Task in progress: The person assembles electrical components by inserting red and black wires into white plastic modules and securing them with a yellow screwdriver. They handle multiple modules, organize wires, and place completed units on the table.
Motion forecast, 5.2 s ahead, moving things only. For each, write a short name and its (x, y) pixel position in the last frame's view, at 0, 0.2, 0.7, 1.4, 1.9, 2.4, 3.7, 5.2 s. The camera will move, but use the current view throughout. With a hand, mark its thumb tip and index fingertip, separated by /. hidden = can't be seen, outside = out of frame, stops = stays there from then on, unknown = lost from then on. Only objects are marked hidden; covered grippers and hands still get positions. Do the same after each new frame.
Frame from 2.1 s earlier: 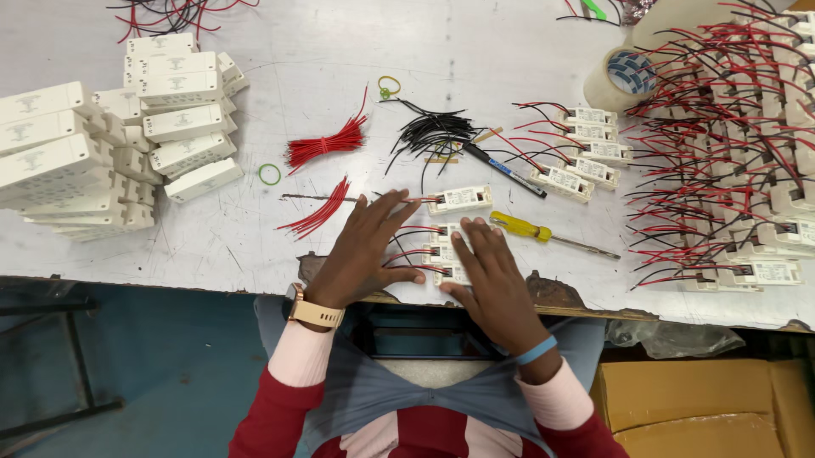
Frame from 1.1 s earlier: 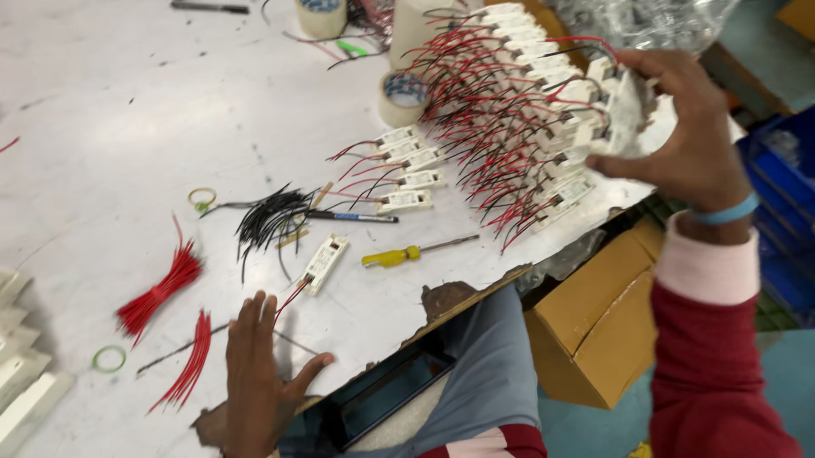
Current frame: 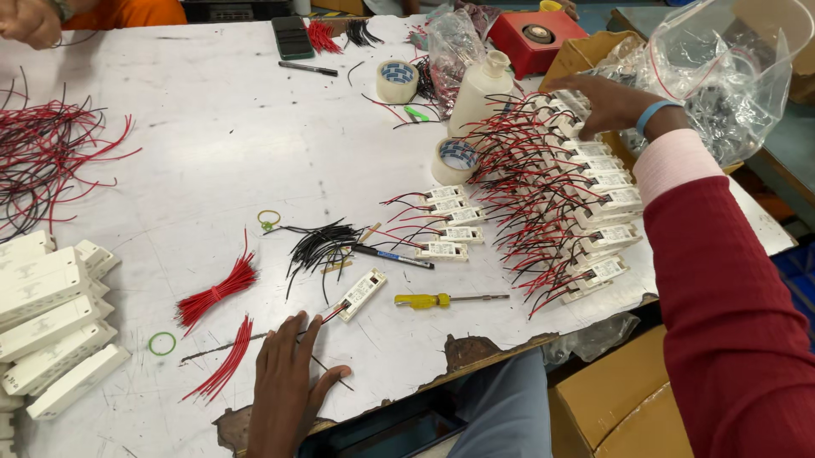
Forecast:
white module with red and black leads: (360, 294) (360, 294) (360, 294) (360, 294) (360, 294) (343, 306) (592, 215) hidden
left hand: (349, 369)/(313, 317) (350, 368)/(314, 318) (350, 367)/(316, 318) (350, 370)/(311, 322) (345, 368)/(314, 322) (294, 366)/(290, 352) (304, 359)/(299, 352) (306, 244)/(305, 245)
right hand: (581, 142)/(547, 86) (599, 138)/(586, 68) (591, 104)/(577, 79) (557, 106)/(580, 81) (596, 87)/(607, 70) (350, 313)/(319, 307) (563, 200)/(560, 188) (380, 321)/(374, 305)

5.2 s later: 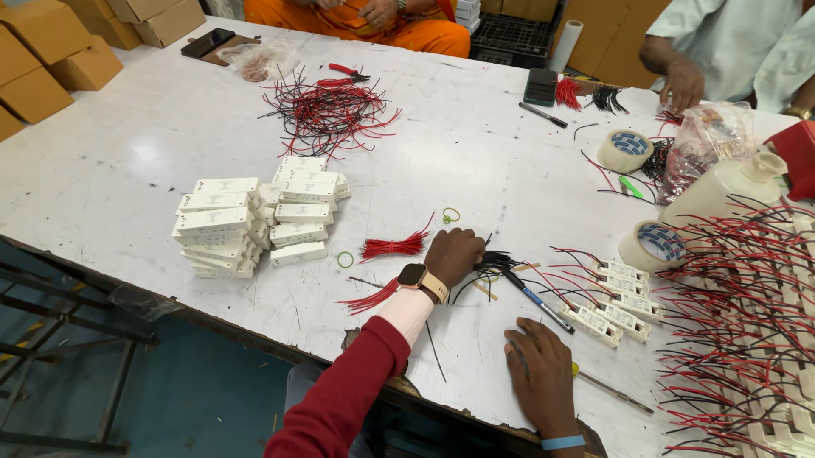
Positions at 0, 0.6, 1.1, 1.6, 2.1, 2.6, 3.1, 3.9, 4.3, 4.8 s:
pair of white plastic modules: (309, 184) (309, 184) (309, 184) (309, 184) (298, 175) (436, 294) (472, 377) (482, 353) (481, 361) (483, 355)
set of three white plastic modules: hidden hidden hidden hidden hidden (262, 217) (262, 217) (304, 194) (312, 196) (402, 325)
left hand: (479, 257)/(477, 258) (460, 256)/(464, 246) (484, 284)/(474, 233) (352, 206)/(358, 182) (321, 182)/(324, 170) (454, 327)/(446, 265) (433, 334)/(443, 293) (318, 207)/(325, 179) (337, 226)/(342, 166) (417, 401)/(425, 309)
right hand: (509, 351)/(510, 335) (509, 349)/(510, 334) (515, 351)/(516, 337) (507, 358)/(505, 345) (503, 349)/(501, 337) (501, 352)/(513, 325) (473, 399)/(480, 355) (486, 376)/(489, 335) (485, 382)/(490, 340) (481, 376)/(489, 337)

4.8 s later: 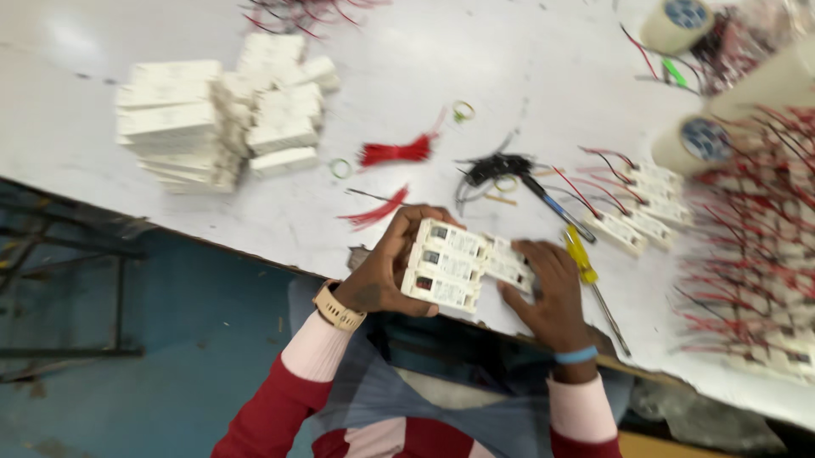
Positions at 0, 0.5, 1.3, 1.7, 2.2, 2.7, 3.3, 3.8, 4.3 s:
pair of white plastic modules: (507, 263) (521, 239) (530, 243) (522, 232) (528, 221) (528, 226) (530, 231) (528, 232) (513, 229)
set of three white plastic modules: (444, 266) (487, 276) (520, 284) (521, 277) (526, 265) (520, 271) (519, 281) (516, 285) (509, 278)
bundle of black wires: (495, 168) (495, 168) (495, 168) (495, 168) (495, 168) (495, 168) (495, 168) (495, 168) (518, 167)
left hand: (437, 315)/(446, 216) (457, 319)/(474, 241) (525, 275)/(542, 235) (493, 313)/(517, 225) (497, 282)/(521, 208) (478, 289)/(512, 213) (527, 330)/(510, 214) (521, 330)/(530, 239) (516, 185)/(516, 151)
right hand: (502, 284)/(515, 245) (517, 265)/(525, 232) (528, 334)/(540, 316) (549, 329)/(564, 308) (547, 299)/(559, 280) (527, 277)/(551, 252) (520, 259)/(550, 225) (526, 261)/(540, 229) (539, 252)/(544, 228)

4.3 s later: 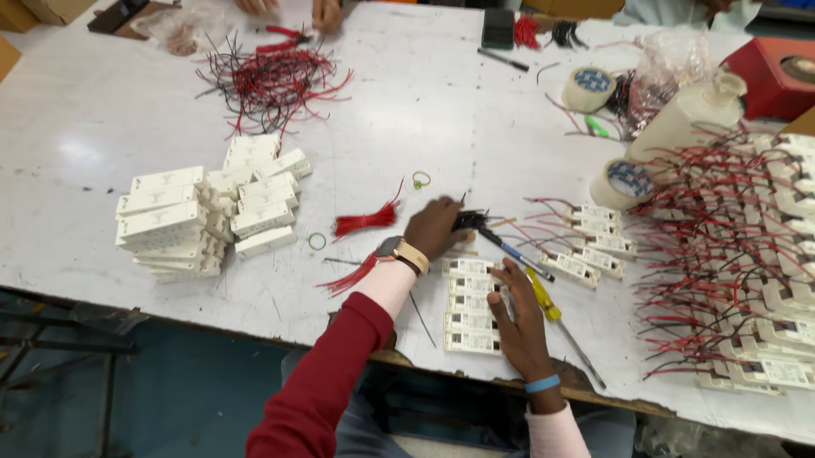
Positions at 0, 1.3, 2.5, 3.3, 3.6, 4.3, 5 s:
set of three white plastic modules: (472, 323) (472, 323) (472, 323) (472, 323) (472, 323) (455, 322) (469, 316)
bundle of black wires: (466, 220) (462, 210) (462, 218) (457, 225) (447, 224) stops
small bunch of black wires: hidden hidden hidden (469, 204) (472, 190) (424, 252) (402, 288)
left hand: (466, 236)/(461, 208) (479, 235)/(476, 230) (454, 219)/(454, 214) (457, 199)/(456, 203) (461, 192)/(459, 189) (423, 256)/(427, 251) (396, 287)/(400, 284)
right hand: (490, 293)/(493, 271) (493, 286)/(494, 268) (493, 295)/(494, 279) (612, 263)/(601, 228) (504, 316)/(515, 293) (446, 322)/(454, 293) (406, 310)/(406, 306)

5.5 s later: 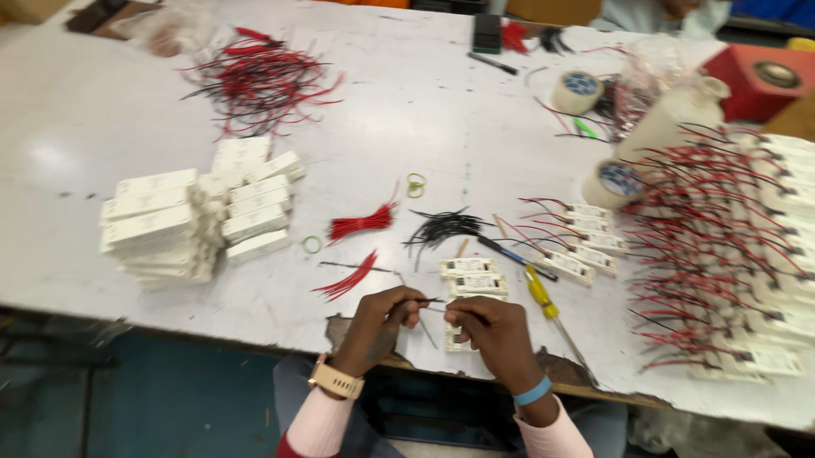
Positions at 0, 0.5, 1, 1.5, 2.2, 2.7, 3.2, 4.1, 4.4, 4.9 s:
yellow-handled screwdriver: (551, 312) (551, 312) (551, 312) (551, 312) (565, 241) (479, 214) (476, 209) (493, 213) (509, 209) (486, 211)
small bunch of black wires: (428, 303) (440, 310) (440, 305) (441, 286) (433, 261) (435, 263) (437, 263) (435, 261) (401, 255) (433, 274)
left hand: (417, 303)/(424, 303) (431, 319)/(437, 312) (432, 309)/(436, 306) (436, 289)/(445, 283) (440, 266)/(437, 262) (441, 268)/(436, 262) (443, 270)/(437, 262) (442, 267)/(444, 258) (406, 256)/(413, 228) (443, 277)/(444, 269)
right hand: (450, 313)/(447, 309) (451, 316)/(457, 315) (465, 291)/(460, 285) (524, 260)/(497, 245) (566, 236)/(563, 240) (478, 187)/(495, 221) (473, 192)/(491, 223) (504, 194)/(509, 224) (521, 191)/(522, 224) (484, 199)/(500, 227)

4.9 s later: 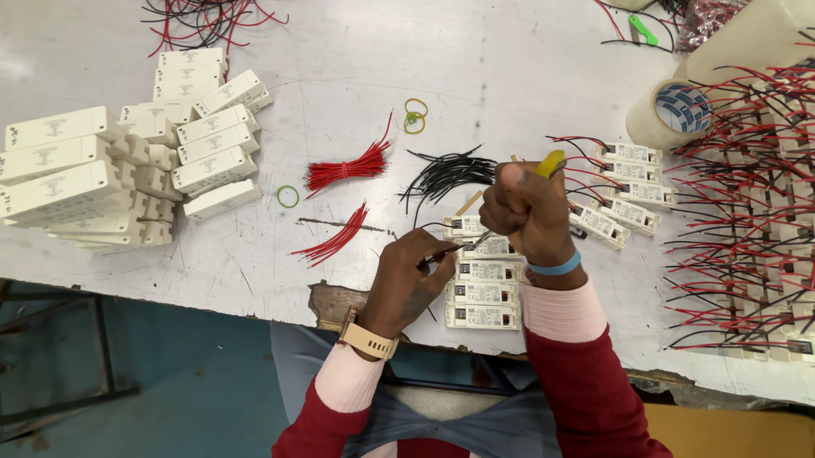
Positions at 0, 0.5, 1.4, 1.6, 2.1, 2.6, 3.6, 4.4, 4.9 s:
yellow-handled screwdriver: (520, 201) (513, 204) (510, 215) (512, 213) (534, 225) (517, 228) (516, 248) (533, 266) (513, 265)
small bunch of black wires: (441, 253) (442, 254) (445, 251) (443, 253) (412, 252) (441, 271) (444, 274) (435, 298) (438, 290)
left hand: (453, 259)/(454, 247) (452, 259)/(448, 251) (454, 261)/(451, 252) (452, 259)/(448, 251) (407, 257)/(408, 244) (452, 278)/(450, 268) (462, 281)/(464, 272) (444, 303)/(442, 295) (444, 292)/(439, 288)
right hand: (516, 169)/(533, 206) (503, 177)/(528, 208) (490, 194)/(519, 222) (493, 194)/(521, 222) (540, 205)/(553, 235) (514, 213)/(538, 240) (509, 239)/(534, 255) (539, 256)/(553, 275) (511, 260)/(532, 278)

